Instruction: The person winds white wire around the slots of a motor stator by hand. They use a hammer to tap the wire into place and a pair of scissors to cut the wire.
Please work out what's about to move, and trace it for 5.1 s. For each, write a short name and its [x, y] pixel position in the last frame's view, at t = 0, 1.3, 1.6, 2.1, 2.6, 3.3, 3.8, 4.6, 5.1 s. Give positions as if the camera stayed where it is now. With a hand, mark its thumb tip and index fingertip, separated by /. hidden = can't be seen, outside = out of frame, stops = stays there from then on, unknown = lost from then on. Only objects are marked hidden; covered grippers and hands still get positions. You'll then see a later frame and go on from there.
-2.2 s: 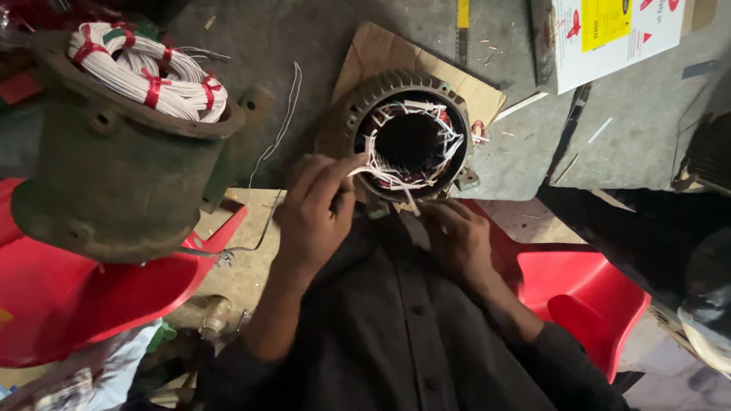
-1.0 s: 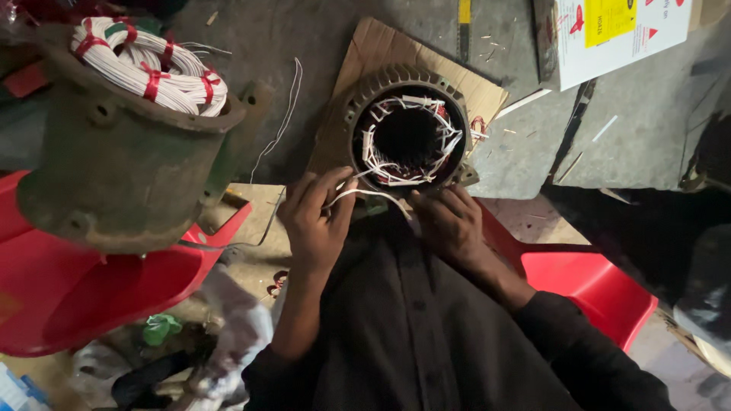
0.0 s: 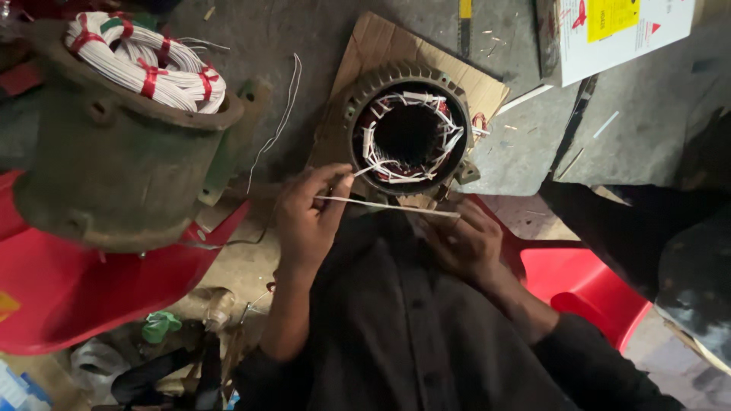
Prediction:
white binding cord with stiff tip: [368, 203] [350, 208] [363, 189] [389, 153] [405, 140] [410, 85] [483, 142] [452, 122] [453, 116]
left hand: [350, 178]/[344, 165] [338, 206]/[330, 182] [363, 203]/[362, 174] [373, 221]/[365, 172] [418, 151]/[402, 129] [419, 159]/[408, 150] [449, 155]/[446, 136] [415, 118]/[426, 116] [411, 115]/[422, 109]
right hand: [425, 224]/[428, 209] [429, 204]/[420, 185] [421, 158]/[411, 145] outside [423, 142]/[419, 129] outside [567, 151]/[563, 136] [490, 216]/[483, 210] [462, 196]/[458, 189]

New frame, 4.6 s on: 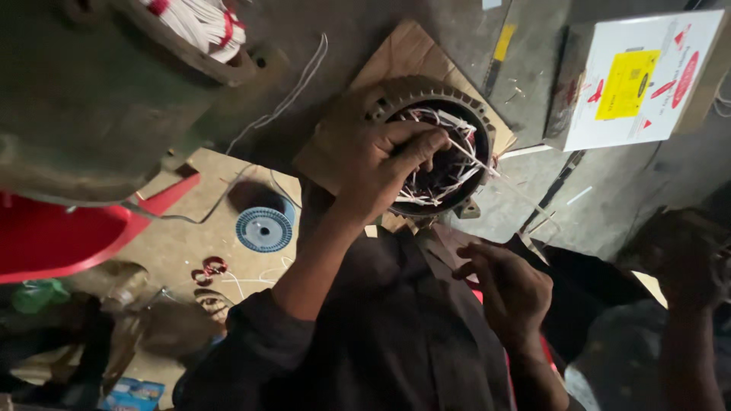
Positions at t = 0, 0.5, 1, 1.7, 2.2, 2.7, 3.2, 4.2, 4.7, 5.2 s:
white binding cord with stiff tip: [468, 154] [470, 148] [447, 180] [451, 157] [462, 148] [463, 145] [461, 152] [382, 206] [401, 205] [438, 162]
left hand: [439, 139]/[446, 140] [439, 135]/[447, 133] [436, 142]/[446, 143] [414, 156]/[426, 155] [427, 157]/[438, 153] [434, 154]/[443, 149] [432, 157]/[442, 154] [379, 209]/[360, 210] [416, 183]/[382, 178] [435, 225]/[421, 185]
right hand: [477, 255]/[471, 247] [453, 229]/[449, 221] [442, 233]/[443, 218] [451, 221]/[451, 214] [456, 220]/[457, 221] [450, 211]/[453, 209] [450, 218]/[448, 209] [461, 226]/[460, 205] [436, 183]/[442, 186] [475, 95]/[472, 81]

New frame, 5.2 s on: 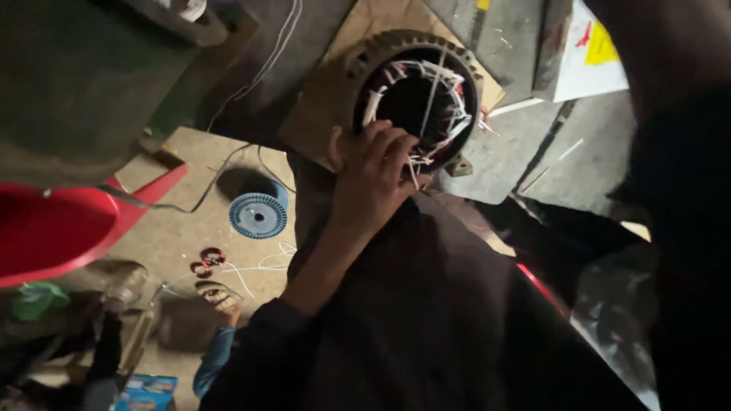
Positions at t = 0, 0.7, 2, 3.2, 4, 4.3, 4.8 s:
finned motor stator with windings: [413, 103] [413, 103] [413, 103] [413, 103] [413, 103] [413, 103] [396, 111]
white binding cord with stiff tip: [427, 114] [410, 120] hidden hidden hidden hidden hidden
left hand: [429, 184]/[411, 143] [416, 176]/[405, 149] [401, 165]/[388, 136] outside outside outside [369, 144]/[384, 141]
right hand: [461, 34]/[457, 18] [415, 81]/[417, 74] [377, 152]/[363, 141] [398, 164]/[407, 155] [432, 188]/[428, 187] [400, 206]/[398, 207] [423, 83]/[432, 70]

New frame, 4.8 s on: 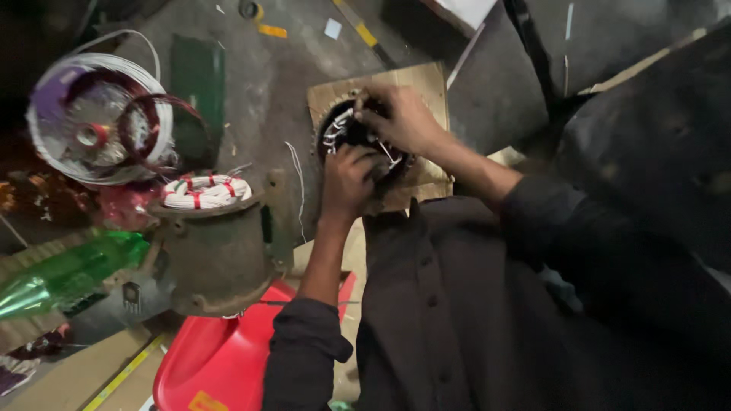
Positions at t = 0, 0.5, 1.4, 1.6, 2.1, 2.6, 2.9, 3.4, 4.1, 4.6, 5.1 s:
left hand: [375, 173]/[382, 163] [384, 146]/[381, 140] [379, 165]/[381, 158] [378, 159]/[379, 152] [378, 154]/[376, 143] [383, 151]/[380, 142] [387, 159]/[384, 150] [386, 160]/[382, 150] [394, 162]/[386, 154] [392, 181]/[385, 180] [411, 196]/[409, 200]
right hand: [359, 116]/[361, 103] [423, 150]/[429, 137] [416, 181]/[419, 164] [408, 181]/[409, 163] [395, 168]/[387, 151] [407, 173]/[404, 159] [409, 143]/[410, 130] [400, 168]/[389, 153] [401, 159]/[396, 150] [395, 150]/[399, 145] [427, 187]/[409, 176]

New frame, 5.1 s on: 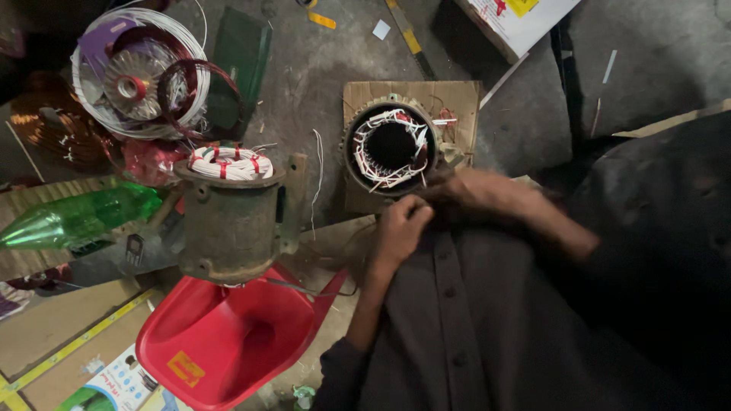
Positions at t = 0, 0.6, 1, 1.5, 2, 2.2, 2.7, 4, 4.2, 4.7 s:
short cream insulating sleeve: [595, 116] [595, 116] [595, 116] [595, 116] [599, 112] [597, 103] [540, 109] [482, 111] [478, 124] [460, 143]
left hand: [425, 206]/[422, 209] [419, 174]/[412, 167] [422, 169]/[416, 163] [461, 192]/[466, 198] [465, 216]/[464, 210] [451, 181]/[447, 173] [446, 154]/[447, 148] [459, 165]/[451, 154] [458, 174]/[450, 153] [475, 186]/[476, 175]
right hand: [441, 200]/[427, 186] [463, 142]/[465, 170] [467, 155]/[464, 179] [476, 232]/[477, 231] [604, 94]/[619, 98] [591, 89]/[593, 98] [540, 100]/[543, 105] [483, 125]/[482, 112] [475, 137]/[479, 125] [464, 144]/[464, 132]

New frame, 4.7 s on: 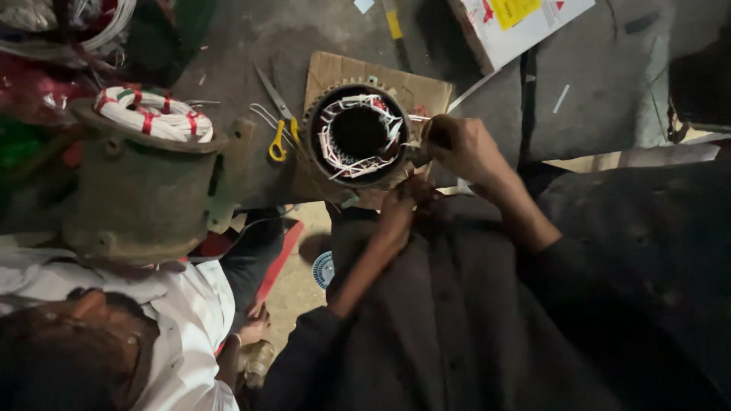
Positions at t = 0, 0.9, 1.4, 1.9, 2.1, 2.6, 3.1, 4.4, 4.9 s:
short cream insulating sleeve: [420, 144] [418, 143] [424, 151] [437, 172] [436, 168] [442, 163] [453, 147] [418, 156] [415, 145]
left hand: [426, 189]/[428, 178] [423, 164]/[434, 151] [443, 162]/[451, 161] [444, 181]/[445, 173] [437, 173]/[436, 164] [426, 164]/[430, 168] [421, 163]/[433, 170] [433, 154]/[437, 151] [437, 161]/[444, 160]
right hand: [427, 146]/[429, 134] [426, 143]/[428, 131] [421, 134]/[423, 129] [434, 173]/[434, 170] [440, 172]/[442, 173] [441, 159]/[441, 158] [450, 148]/[450, 143] [430, 162]/[439, 160] [413, 146]/[420, 143]

